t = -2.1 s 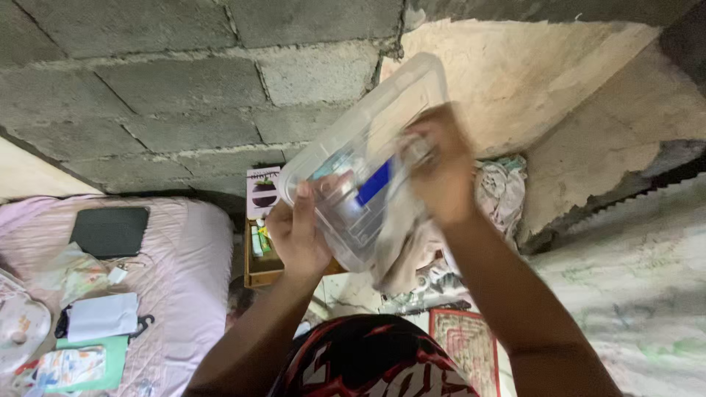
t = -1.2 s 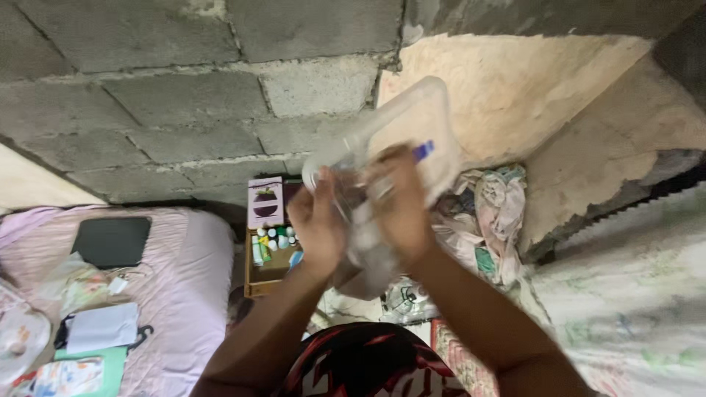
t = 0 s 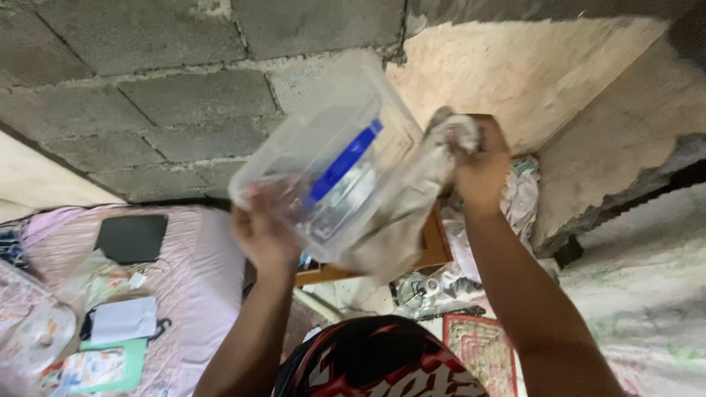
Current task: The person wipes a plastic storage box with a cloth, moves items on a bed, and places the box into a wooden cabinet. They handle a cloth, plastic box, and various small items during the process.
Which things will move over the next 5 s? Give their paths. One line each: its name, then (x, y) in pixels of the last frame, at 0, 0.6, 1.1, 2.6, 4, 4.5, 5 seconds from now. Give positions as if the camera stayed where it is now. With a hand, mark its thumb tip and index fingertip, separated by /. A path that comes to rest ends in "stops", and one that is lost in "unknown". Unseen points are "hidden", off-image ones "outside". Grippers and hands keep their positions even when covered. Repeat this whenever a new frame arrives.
clear plastic lid with blue handle: (331, 163) (296, 148) (317, 155) (379, 187) (377, 205) (384, 213) (374, 216)
off-white wiping cloth: (410, 198) (441, 195) (395, 181) (399, 175) (412, 201) (404, 199) (396, 227)
left hand: (261, 188)/(268, 178) (198, 206)/(222, 179) (209, 213)/(244, 195) (362, 195)/(347, 181) (353, 216)/(343, 197) (365, 221)/(350, 198) (362, 232)/(361, 203)
right hand: (453, 132)/(456, 129) (462, 126)/(461, 130) (410, 144)/(433, 108) (380, 177)/(395, 160) (401, 175)/(417, 163) (396, 192)/(407, 176) (403, 201)/(416, 175)

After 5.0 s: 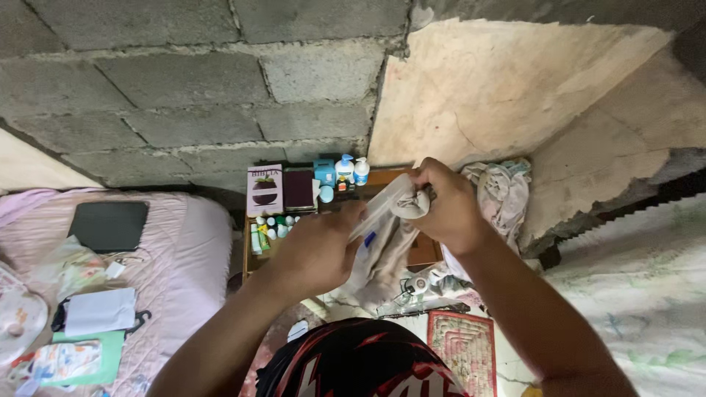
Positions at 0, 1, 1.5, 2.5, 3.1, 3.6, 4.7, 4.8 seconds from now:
clear plastic lid with blue handle: (373, 226) (352, 240) (398, 230) (392, 249) (380, 239) (374, 246) (367, 226) (368, 221)
off-white wiping cloth: (395, 237) (409, 210) (426, 260) (404, 180) (436, 175) (353, 204) (380, 196) (381, 196)
left hand: (359, 243)/(360, 212) (349, 264)/(340, 249) (365, 262)/(354, 237) (363, 275)/(361, 239) (341, 253)/(336, 225) (344, 256)/(338, 227) (345, 260)/(339, 249) (349, 257)/(337, 241)
right hand: (403, 210)/(419, 184) (364, 247)/(370, 225) (368, 246)/(380, 232) (391, 156)/(401, 154) (448, 149)/(457, 142) (361, 231)/(359, 214) (389, 201)/(380, 190) (381, 203)/(376, 194)

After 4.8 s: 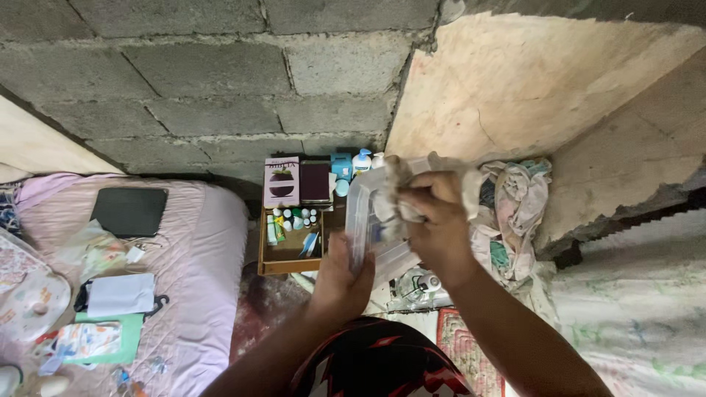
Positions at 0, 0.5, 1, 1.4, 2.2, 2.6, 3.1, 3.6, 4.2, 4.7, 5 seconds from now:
clear plastic lid with blue handle: (388, 221) (386, 218) (397, 224) (394, 225) (391, 226) (381, 224) (383, 248) (379, 246) (381, 244) (384, 213) (402, 211)
off-white wiping cloth: (403, 196) (390, 193) (395, 211) (406, 204) (400, 210) (420, 227) (414, 256) (394, 208) (389, 205) (434, 227) (391, 237)
left hand: (368, 256)/(356, 240) (361, 252)/(349, 225) (368, 260)/(360, 239) (365, 255)/(353, 228) (357, 255)/(351, 237) (352, 245)/(349, 206) (353, 265)/(362, 227) (356, 258)/(356, 226) (356, 259)/(358, 228) (339, 240)/(323, 213) (368, 269)/(363, 227)
right hand: (403, 203)/(399, 194) (388, 225)/(392, 196) (395, 228)/(388, 205) (413, 223)/(407, 192) (406, 223)/(398, 209) (427, 234)/(417, 203) (408, 241)/(396, 210) (395, 250)/(389, 212) (392, 242)/(388, 205) (445, 230)/(440, 223) (372, 244)/(370, 227)

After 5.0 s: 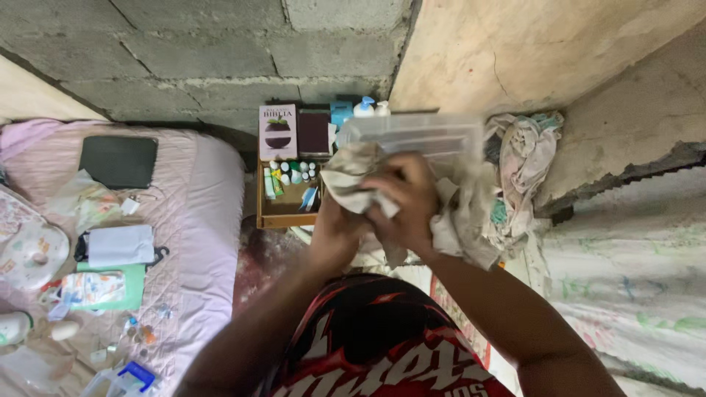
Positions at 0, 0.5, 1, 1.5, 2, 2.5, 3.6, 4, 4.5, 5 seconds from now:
clear plastic lid with blue handle: (410, 165) (378, 159) (403, 167) (438, 166) (457, 150) (465, 160) (352, 177) (343, 152) (363, 143) (354, 159)
off-white wiping cloth: (397, 193) (389, 159) (390, 175) (430, 175) (472, 179) (468, 222) (346, 213) (327, 241) (366, 238) (399, 191)
left hand: (372, 226)/(368, 183) (347, 222)/(339, 179) (364, 224)/(357, 174) (373, 223)/(378, 162) (424, 206)/(423, 170) (414, 226)/(407, 164) (290, 194)/(296, 182) (286, 185)/(292, 161) (310, 181)/(315, 163) (296, 193)/(299, 171)
right hand: (377, 200)/(375, 182) (394, 196)/(386, 175) (387, 195)/(387, 176) (416, 156)/(411, 138) (435, 192)/(445, 149) (476, 199)/(479, 190) (363, 209)/(356, 195) (329, 247)/(318, 235) (377, 235)/(351, 222) (362, 218)/(341, 210)

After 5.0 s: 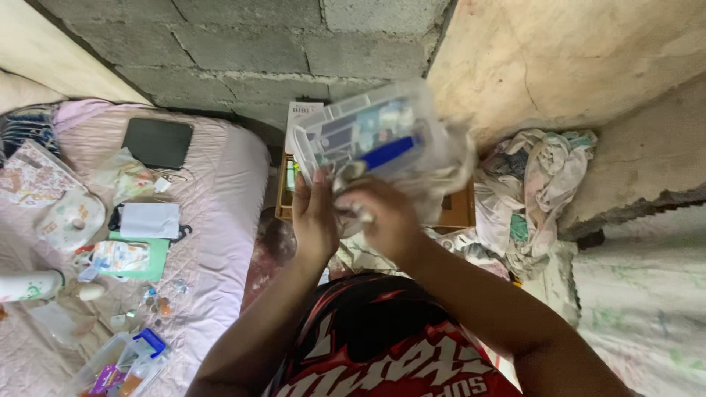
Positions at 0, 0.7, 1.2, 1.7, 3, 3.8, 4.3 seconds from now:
clear plastic lid with blue handle: (373, 146) (362, 178) (383, 184) (396, 201) (355, 137) (359, 123) (392, 152)
off-white wiping cloth: (414, 182) (529, 85) (367, 156) (405, 139) (421, 168) (411, 174) (451, 170)
left hand: (314, 171)/(320, 153) (308, 189)/(319, 181) (345, 195)/(356, 190) (372, 208)/(367, 208) (307, 165)/(307, 152) (334, 168)/(331, 140) (358, 221)/(362, 189)
right hand: (375, 205)/(355, 194) (631, 13)/(640, 2) (359, 184)/(373, 154) (400, 130)/(406, 115) (387, 171)/(401, 154) (393, 192)/(400, 179) (389, 105)/(401, 72)

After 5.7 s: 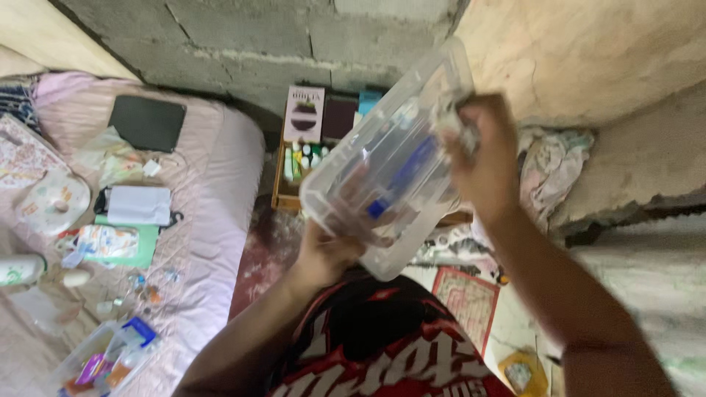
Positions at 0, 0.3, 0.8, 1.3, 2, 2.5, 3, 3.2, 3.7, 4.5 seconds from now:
clear plastic lid with blue handle: (392, 163) (382, 152) (393, 148) (398, 152) (294, 199) (213, 314) (121, 387) outside outside outside
off-white wiping cloth: (456, 130) (432, 142) (540, 162) (426, 215) (295, 217) (267, 216) (205, 306) (150, 335) (179, 313) (176, 316)
left hand: (356, 249)/(350, 171) (352, 232)/(350, 204) (333, 213)/(337, 151) (311, 173)/(325, 160) (289, 255)/(276, 196) (227, 366)/(192, 338) outside outside outside outside
right hand: (425, 139)/(435, 122) (411, 162)/(427, 142) (612, 138)/(586, 134) (429, 189)/(440, 168) (297, 227)/(298, 202) (245, 210)/(251, 194) (175, 306)/(178, 295) (127, 335)/(134, 327) (152, 320)/(167, 313) (153, 321)/(162, 301)

